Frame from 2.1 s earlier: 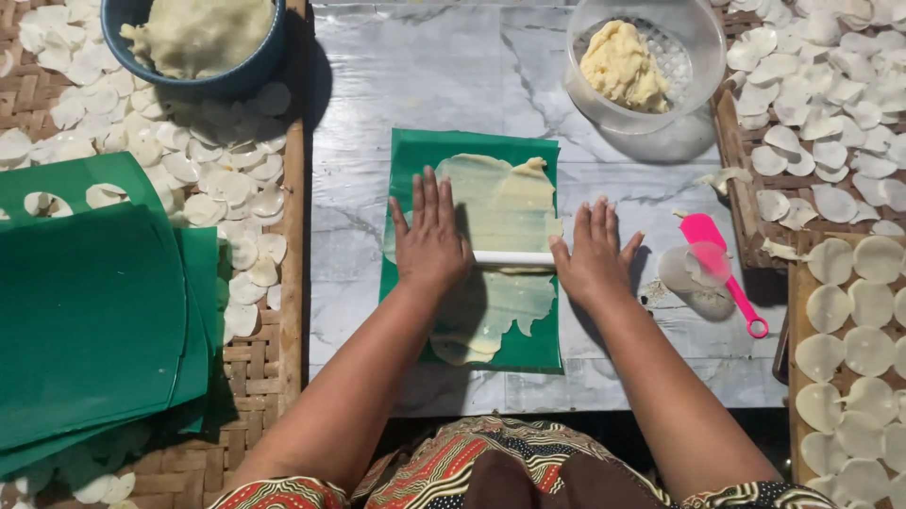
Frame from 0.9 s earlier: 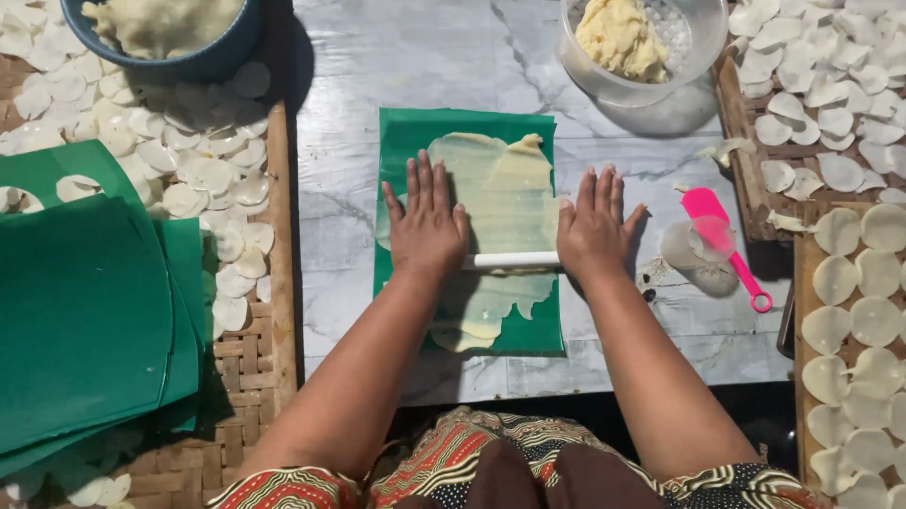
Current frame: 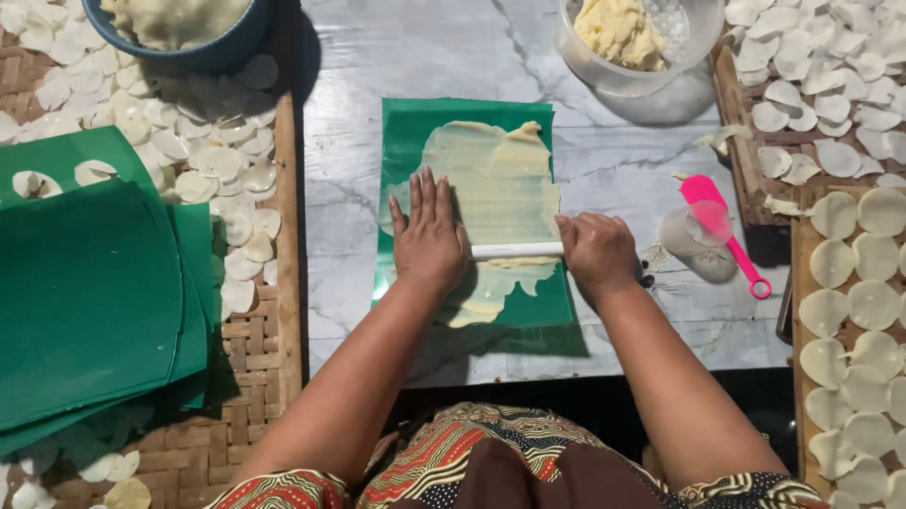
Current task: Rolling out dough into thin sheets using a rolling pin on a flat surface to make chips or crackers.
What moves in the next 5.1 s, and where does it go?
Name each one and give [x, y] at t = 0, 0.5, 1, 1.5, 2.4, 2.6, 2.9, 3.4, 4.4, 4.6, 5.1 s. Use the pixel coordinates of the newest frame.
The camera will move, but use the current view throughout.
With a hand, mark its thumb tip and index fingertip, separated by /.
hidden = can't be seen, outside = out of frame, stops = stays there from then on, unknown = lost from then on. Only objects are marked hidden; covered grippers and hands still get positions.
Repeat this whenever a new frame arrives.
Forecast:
white rolling pin: [510, 250] [509, 246] [509, 253] [511, 256] [509, 323] [509, 325] [516, 311] [504, 334] [496, 218] [500, 217] [506, 226]
left hand: [459, 227]/[443, 181] [456, 211]/[439, 169] [458, 216]/[446, 172] [463, 213]/[439, 168] [458, 310]/[445, 268] [461, 329]/[452, 283] [447, 291]/[424, 238] [393, 276]/[362, 237] [445, 189]/[424, 150] [447, 186]/[429, 147] [470, 189]/[451, 147]
right hand: [559, 220]/[576, 240] [558, 215]/[578, 238] [568, 226]/[578, 245] [570, 226]/[586, 201] [554, 325]/[566, 289] [553, 338]/[565, 315] [571, 327]/[592, 315] [558, 312]/[557, 298] [558, 225]/[542, 196] [555, 229]/[543, 197] [553, 196]/[565, 159]

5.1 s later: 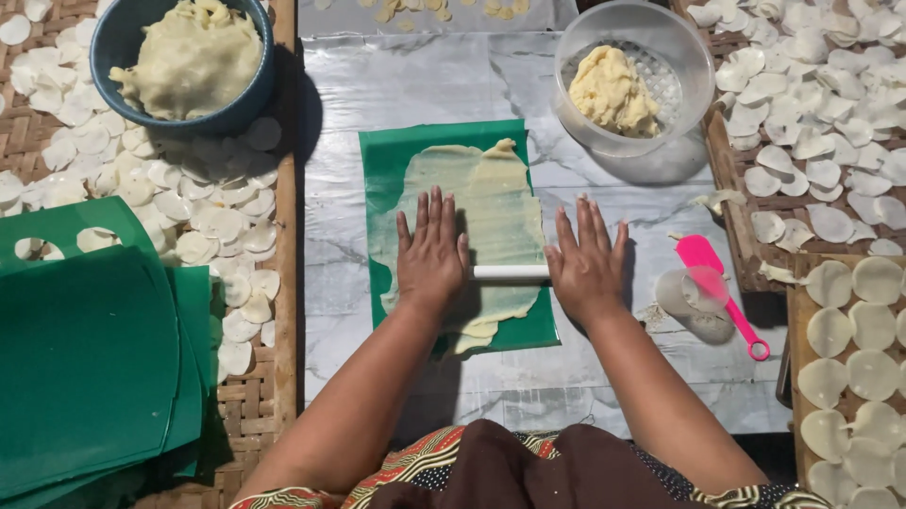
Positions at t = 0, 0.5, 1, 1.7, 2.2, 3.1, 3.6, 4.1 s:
white rolling pin: [501, 273] [504, 278] [510, 294] [515, 303] [512, 316] [512, 351] [515, 403] [474, 283]
left hand: [467, 237]/[449, 197] [465, 228]/[437, 189] [472, 273]/[453, 229] [476, 282]/[459, 239] [473, 271]/[454, 227] [475, 330]/[460, 284] [437, 425]/[461, 391] [442, 319]/[445, 279]
right hand: [547, 245]/[558, 210] [553, 233]/[566, 203] [562, 278]/[571, 239] [562, 286]/[568, 248] [557, 273]/[567, 235] [554, 334]/[560, 291] [560, 404]/[552, 386] [528, 298]/[523, 278]

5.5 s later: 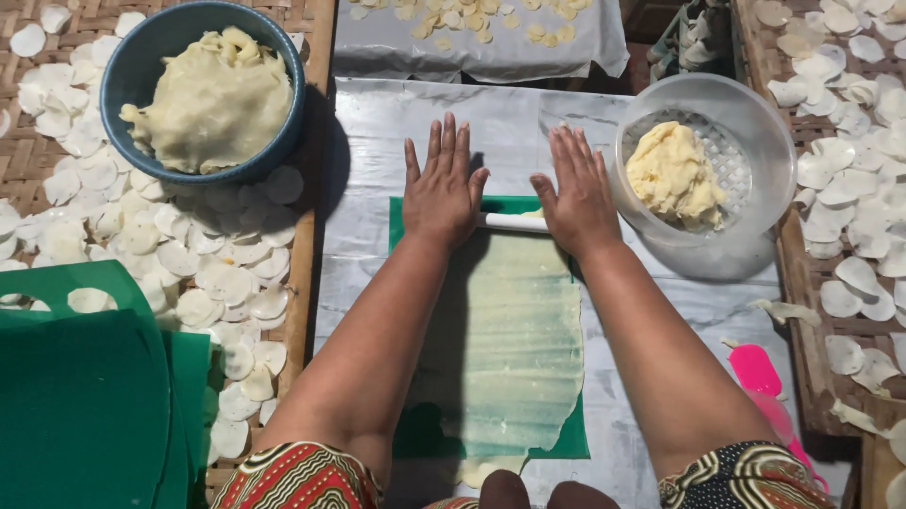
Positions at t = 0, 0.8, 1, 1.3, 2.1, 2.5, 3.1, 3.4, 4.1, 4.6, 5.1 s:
white rolling pin: [510, 222] [514, 188] [517, 190] [518, 194] [516, 192] [515, 189] [507, 193] [505, 187] [508, 243] [506, 223] [510, 214]
small dough scrap: hidden hidden hidden [554, 185] [572, 167] [572, 255] [567, 261] [567, 261] hidden hidden hidden
left hand: [484, 172]/[462, 132] [478, 135]/[461, 95] [474, 124]/[454, 89] [475, 126]/[452, 89] [472, 132]/[450, 92] [473, 123]/[450, 85] [495, 199]/[493, 179] [499, 191]/[497, 177] [499, 227]/[475, 186] [503, 213]/[485, 176] [502, 174]/[478, 134]
right hand: [533, 180]/[555, 134] [539, 149]/[558, 110] [566, 134]/[571, 108] [561, 180]/[554, 166] [592, 164]/[584, 168] [585, 265]/[583, 255] [643, 223]/[674, 170] [618, 242]/[620, 193] [554, 259]/[577, 212] [557, 257]/[588, 210] [548, 234]/[584, 184]

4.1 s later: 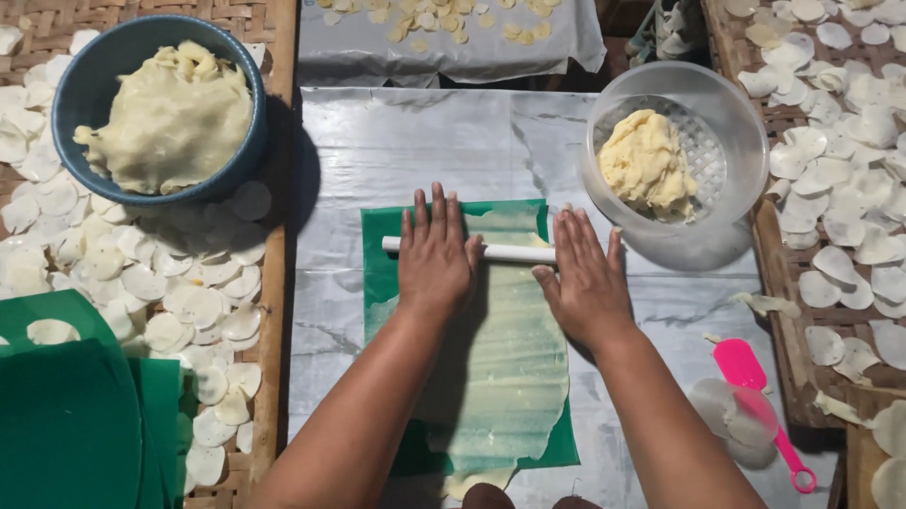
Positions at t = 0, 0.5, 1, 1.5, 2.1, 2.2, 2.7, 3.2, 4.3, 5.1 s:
white rolling pin: [487, 252] [484, 231] [488, 222] [484, 239] [484, 285] [484, 305] [476, 328] [507, 291] [506, 347] [535, 383]
green plastic sheet: [464, 335] [464, 335] [464, 335] [464, 335] [464, 335] [464, 335] [456, 398] [473, 384] outside outside
thin rolled dough sheet: [484, 342] [484, 342] [484, 342] [484, 342] [484, 342] [484, 342] [470, 395] [487, 384] outside outside
left hand: [477, 236]/[451, 195] [480, 221]/[462, 184] [477, 183]/[452, 143] [473, 201]/[451, 158] [481, 242]/[462, 190] [483, 262]/[462, 209] [506, 455]/[486, 385] [523, 438]/[500, 366] [342, 394]/[355, 368] [435, 421]/[428, 392]
right hand: [534, 266]/[555, 218] [537, 263]/[566, 215] [527, 241]/[561, 189] [542, 238]/[560, 196] [555, 265]/[571, 221] [554, 286]/[572, 241] [562, 356]/[549, 338] [583, 330]/[580, 301] [598, 392]/[586, 370] [632, 412]/[618, 396]

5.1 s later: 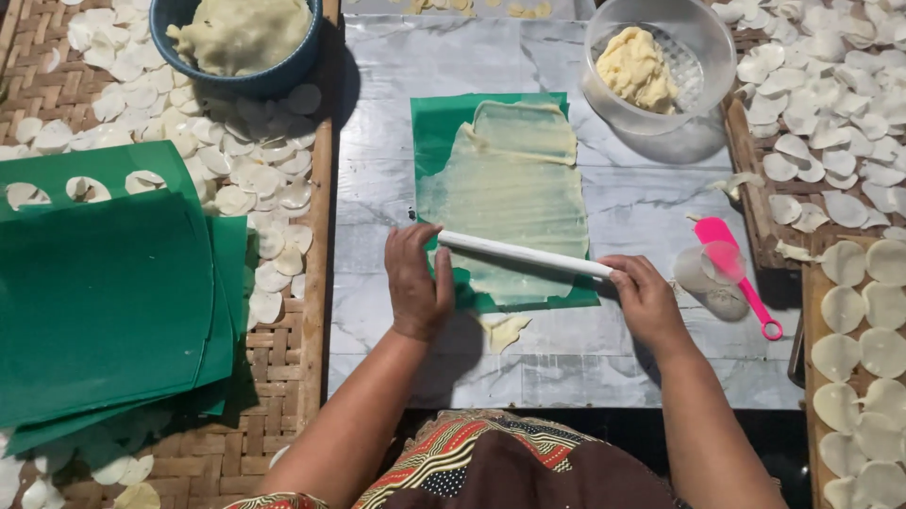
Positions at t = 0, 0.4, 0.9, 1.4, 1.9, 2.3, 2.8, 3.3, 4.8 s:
white rolling pin: [529, 256] [519, 258] [574, 213] [548, 236] [506, 263] [511, 263] [508, 268] [505, 281] [488, 258]
small dough scrap: [504, 331] [504, 331] [492, 332] [468, 257] [454, 271] [454, 271] [454, 271] hidden hidden
left hand: [446, 251]/[441, 224] [509, 299]/[505, 263] [486, 328]/[489, 316] [455, 278]/[457, 247] [433, 285]/[409, 242] [444, 221]/[424, 188] [434, 236]/[418, 198] [437, 241]/[419, 200] [439, 203]/[415, 167]
right hand: [613, 271]/[602, 259] [553, 275]/[549, 252] [598, 267]/[608, 253] [586, 273]/[589, 257] [529, 282]/[526, 263] [494, 285]/[516, 237] [488, 285]/[516, 238] [507, 279]/[524, 236] [516, 218]/[536, 189]

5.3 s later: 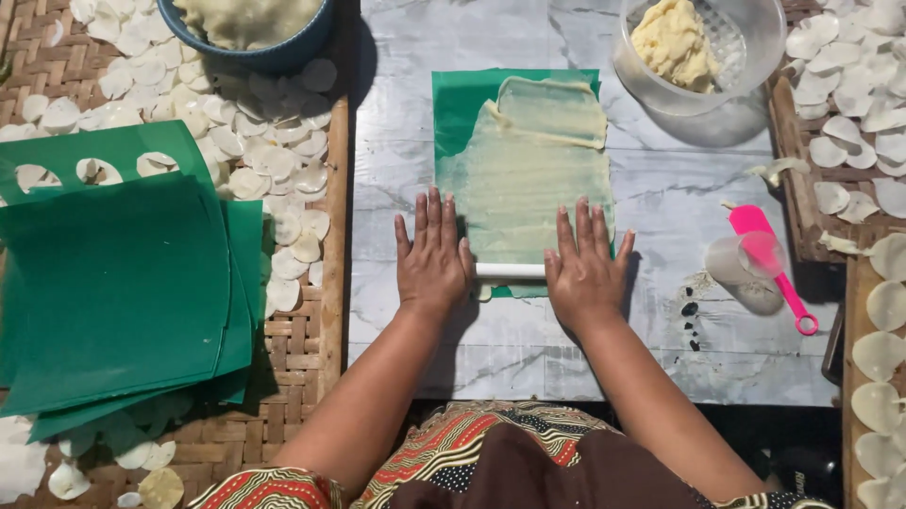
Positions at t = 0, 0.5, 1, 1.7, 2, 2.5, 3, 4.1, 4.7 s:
white rolling pin: [521, 271] [525, 297] [529, 325] [555, 300] [586, 279] [586, 279] [586, 279] [586, 279] [556, 267]
small yellow dough lump: hidden hidden hidden hidden hidden hidden [713, 87] [541, 235] [454, 236]
left hand: [467, 240]/[449, 196] [468, 301]/[464, 260] [466, 342]/[474, 310] [493, 287]/[486, 248] [577, 206]/[588, 157] [688, 131]/[739, 26] [705, 116]/[718, 55] [552, 248]/[544, 216] [453, 235]/[439, 207]
right hand: [547, 252]/[560, 209] [551, 314]/[560, 272] [567, 333]/[562, 320] [663, 243]/[657, 241] [752, 97]/[745, 98] [697, 87]/[707, 80] [705, 93]/[714, 84] [558, 249]/[560, 218] [564, 285]/[567, 267]

